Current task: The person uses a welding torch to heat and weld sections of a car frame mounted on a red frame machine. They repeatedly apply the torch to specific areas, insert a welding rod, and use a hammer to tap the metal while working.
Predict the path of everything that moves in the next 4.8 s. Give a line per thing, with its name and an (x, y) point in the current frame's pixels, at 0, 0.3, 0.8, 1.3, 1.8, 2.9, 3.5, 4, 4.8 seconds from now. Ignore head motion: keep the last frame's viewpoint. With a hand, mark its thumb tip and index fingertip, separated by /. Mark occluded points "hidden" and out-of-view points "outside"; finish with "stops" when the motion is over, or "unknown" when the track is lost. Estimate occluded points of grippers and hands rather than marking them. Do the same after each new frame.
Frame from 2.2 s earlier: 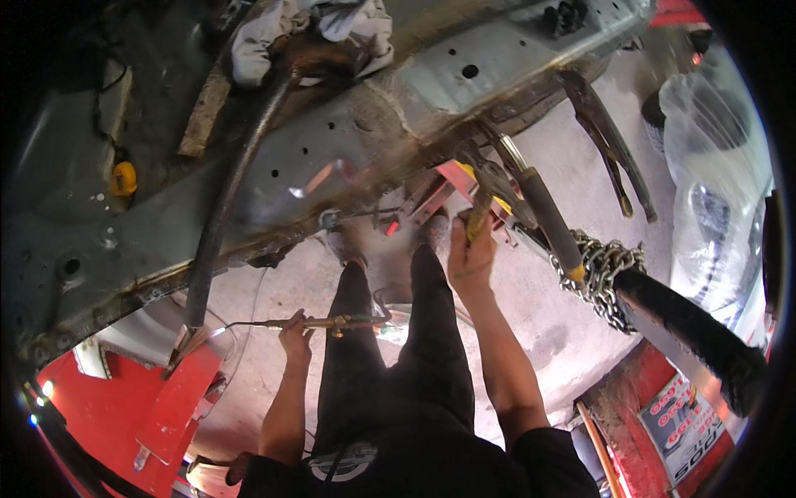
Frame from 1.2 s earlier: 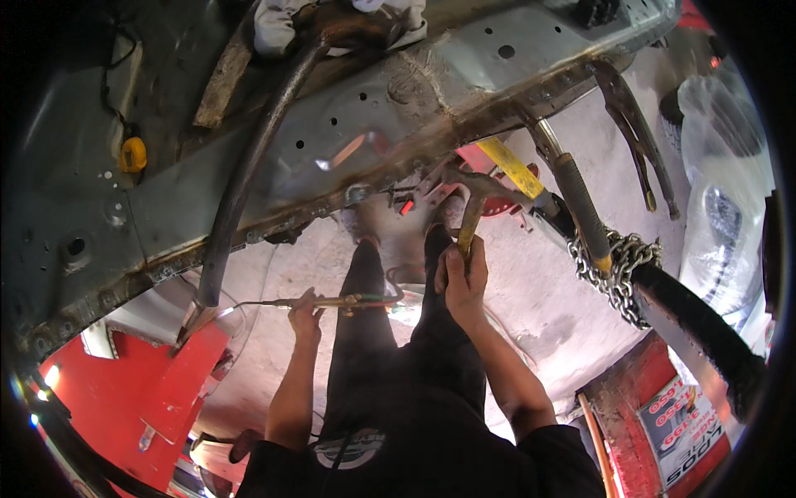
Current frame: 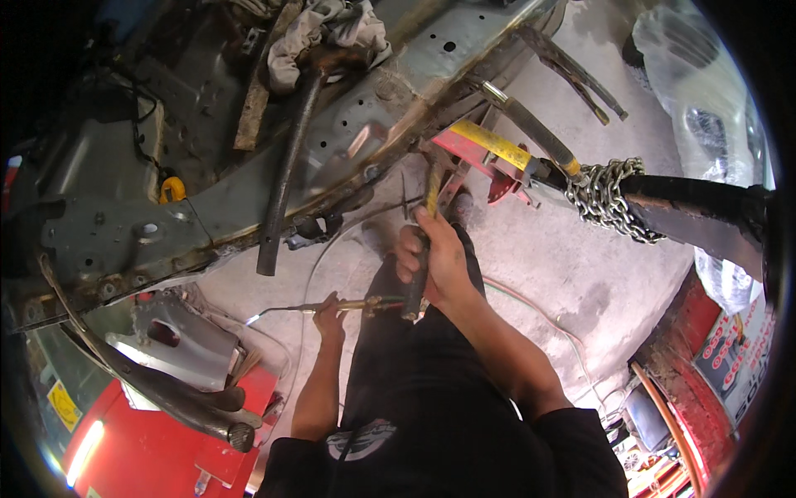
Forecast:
brass welding torch with red and green hoses: (341, 305) (335, 302) (331, 300) (336, 298) (332, 295) hidden (335, 286) (351, 268) (363, 268)
yellow-handled hammer with black grip: (428, 218) (412, 237) (401, 244) (395, 242) (428, 227) (448, 244) (454, 342) (456, 213) (429, 192)
left hand: (334, 300)/(335, 292) (328, 298)/(329, 290) (323, 295)/(325, 285) (319, 294)/(323, 283) (321, 291)/(323, 282) (324, 292)/(325, 280) (326, 285)/(326, 276) (342, 269)/(341, 263) (356, 270)/(356, 264)
right hand: (424, 209)/(421, 219) (421, 219)/(414, 228) (407, 222)/(403, 238) (403, 225)/(399, 238) (429, 209)/(422, 223) (439, 253)/(445, 249) (461, 356)/(461, 342) (456, 226)/(455, 215) (411, 239)/(405, 231)

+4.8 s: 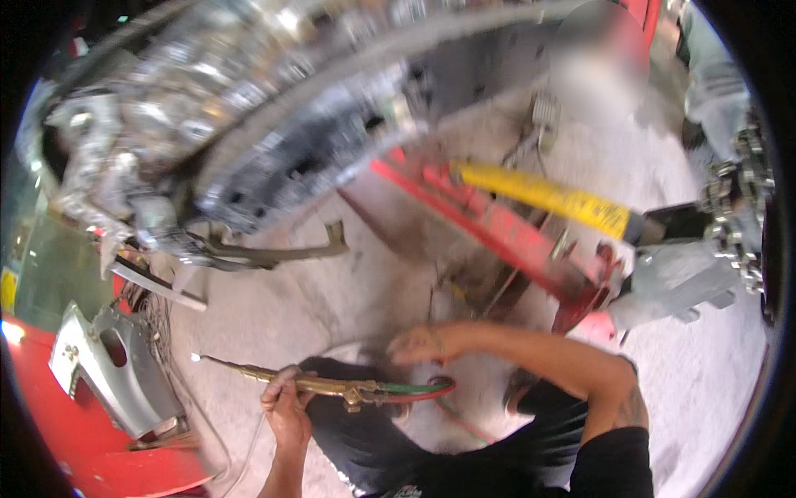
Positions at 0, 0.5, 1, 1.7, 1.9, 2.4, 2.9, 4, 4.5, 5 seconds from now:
brass welding torch with red and green hoses: (305, 383) (324, 429) (345, 458) (483, 411) (507, 402) (610, 352) (637, 257) (611, 235) (621, 246) (627, 278)
left hand: (290, 380)/(295, 372) (343, 444)/(355, 437) (365, 471)/(350, 437) (339, 454)/(333, 441) (338, 452)/(329, 440) (354, 489)/(357, 480) (392, 430)/(404, 404) (447, 324)/(441, 316) (425, 305)/(423, 300) (393, 362)/(405, 345)
right hand: (407, 365)/(406, 355) (398, 479)/(375, 437) (420, 492)/(396, 447) (479, 477)/(514, 417) (489, 470)/(531, 404) (556, 429)/(609, 354) (605, 315)/(640, 270) (591, 323)/(623, 269) (595, 322)/(624, 272) (600, 390)/(629, 312)

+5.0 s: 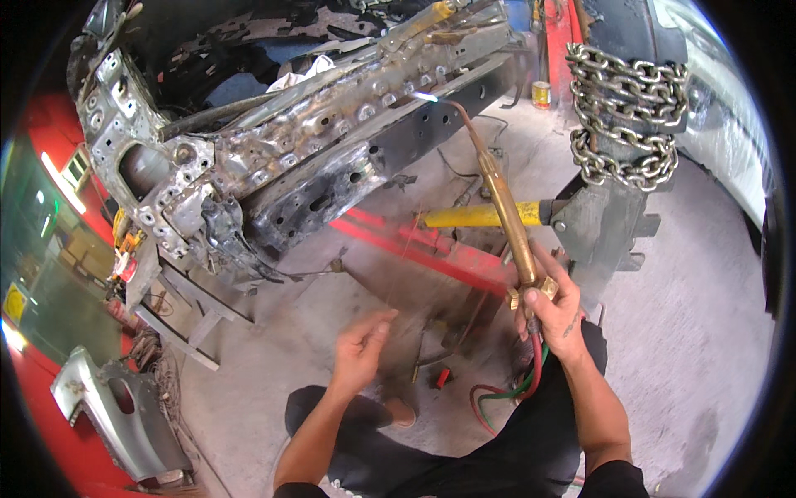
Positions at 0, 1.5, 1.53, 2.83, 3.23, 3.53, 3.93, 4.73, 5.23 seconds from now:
brass welding torch with red and green hoses: (507, 214) (427, 168) (428, 167) (437, 159) (436, 158) (437, 158) (436, 157) stops
thin bent welding rod: hidden (342, 169) (342, 167) (354, 123) (358, 109) (361, 108) (359, 129) (350, 163) (344, 254)
left hand: (383, 324)/(391, 313) (333, 231)/(329, 212) (332, 226)/(328, 208) (338, 175)/(334, 159) (337, 170)/(335, 156) (338, 169)/(337, 153) (344, 180)/(337, 168) (360, 208)/(364, 214) (344, 306)/(339, 304)
right hand: (525, 290)/(531, 242) (437, 244)/(435, 200) (438, 243)/(436, 199) (455, 216)/(440, 187) (447, 228)/(440, 188) (446, 227)/(441, 187) (446, 227)/(442, 186) (435, 234)/(436, 190) (438, 232)/(438, 187)

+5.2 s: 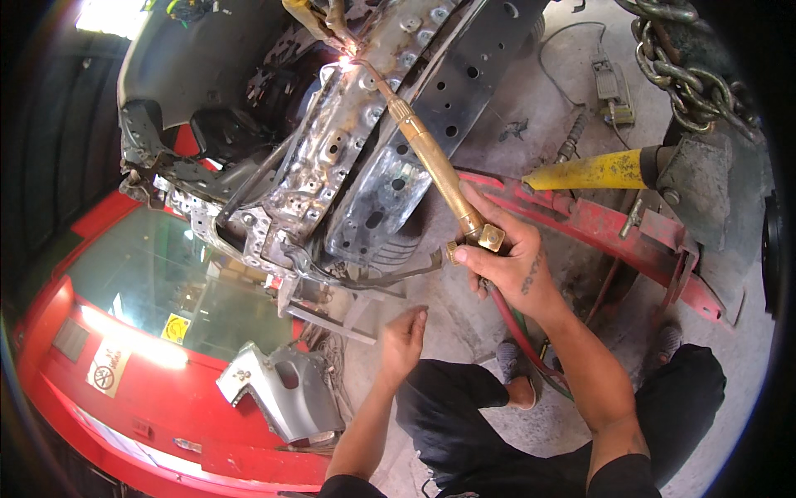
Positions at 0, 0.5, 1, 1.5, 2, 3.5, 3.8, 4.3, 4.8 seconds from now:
thin bent welding rod: (414, 263) (444, 304) (446, 303) (446, 303) (446, 304) hidden hidden (364, 205) (401, 197)
left hand: (423, 313)/(424, 308) (426, 335)/(425, 334) (431, 337)/(430, 338) (431, 337)/(430, 337) (431, 337)/(430, 338) (415, 340)/(417, 336) (400, 336)/(407, 329) (394, 255)/(418, 251) (416, 192)/(431, 215)
right hand: (462, 255)/(461, 188) (460, 262)/(460, 194) (458, 263)/(458, 197) (458, 262)/(459, 196) (457, 263)/(458, 197) (460, 253)/(462, 186) (460, 253)/(463, 187) (458, 264)/(459, 196) (450, 272)/(454, 206)

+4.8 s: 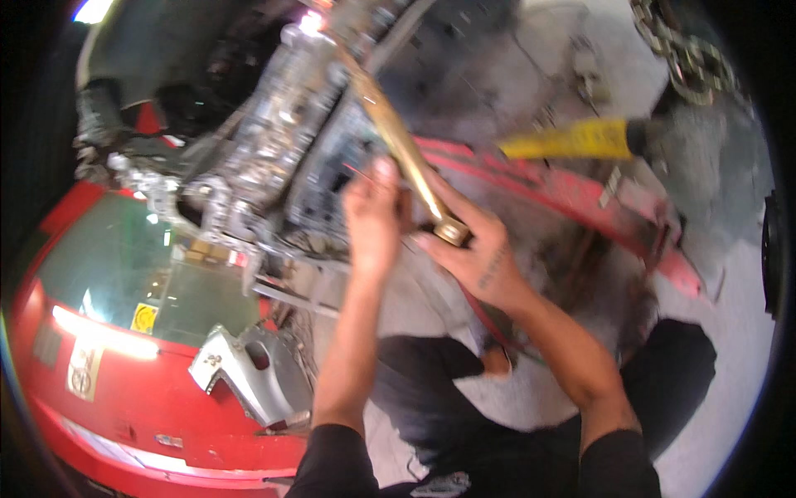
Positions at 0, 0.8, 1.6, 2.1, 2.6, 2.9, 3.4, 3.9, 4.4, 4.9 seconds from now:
brass welding torch with red and green hoses: (393, 134) (318, 369) (332, 395) (327, 394) (335, 394) (337, 394) (336, 390) stops
yellow-handled hammer with black grip: hidden hidden (525, 267) (398, 150) (315, 100) (340, 102) (330, 90) (336, 96) (327, 95) (344, 106)
thin bent welding rod: (361, 172) (280, 372) (313, 409) hidden hidden hidden hidden hidden hidden hidden
left hand: (376, 164)/(393, 189) (326, 382)/(323, 348) (355, 403)/(347, 390) (335, 393)/(337, 390) (335, 394)/(337, 393) (338, 393)/(339, 391) (338, 392)/(339, 389) (340, 390)/(341, 387) stops
right hand: (417, 248)/(418, 178) (516, 327)/(517, 320) (522, 271)/(527, 265) (377, 169)/(377, 159) (299, 106)/(302, 116) (309, 106)/(314, 112) (308, 97)/(311, 100) (315, 101)/(319, 105) (308, 107)/(314, 114) (312, 115)/(316, 115)

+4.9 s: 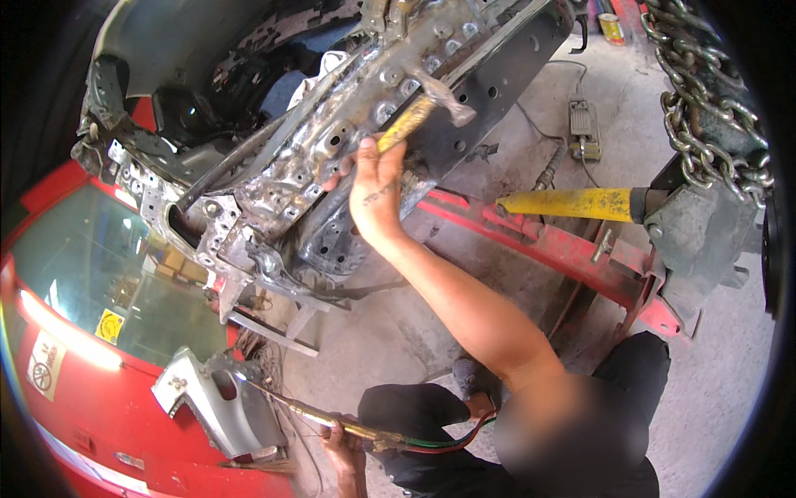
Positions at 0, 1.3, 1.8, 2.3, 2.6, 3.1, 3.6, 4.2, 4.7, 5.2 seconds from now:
brass welding torch with red and green hoses: (333, 422) (391, 321) (401, 231) (393, 223) (393, 222) (394, 224) (397, 209) (395, 208) (396, 207) (385, 219)
yellow-handled hammer with black grip: (393, 137) (474, 184) (497, 181) (485, 192) (479, 195) (473, 204) (470, 210) (467, 212) (465, 215) (458, 215)
thin bent welding rod: hidden (386, 238) (382, 191) (371, 177) (373, 168) (377, 168) (398, 149) (396, 142) (396, 141) (388, 143)
left hand: (334, 421)/(336, 418) (416, 339)/(401, 322) (423, 250)/(415, 244) (414, 235)/(403, 231) (415, 235)/(403, 230) (415, 235)/(407, 233) (422, 237)/(412, 239) (420, 237)/(410, 235) (420, 235)/(411, 234) (408, 254)/(398, 247)
right hand: (360, 139)/(361, 140) (459, 191)/(454, 189) (486, 184)/(476, 185) (474, 198)/(462, 198) (470, 203)/(458, 201) (463, 209)/(455, 210) (460, 222)/(456, 219) (457, 226)/(454, 222) (456, 226)/(450, 226) (447, 228)/(444, 228)

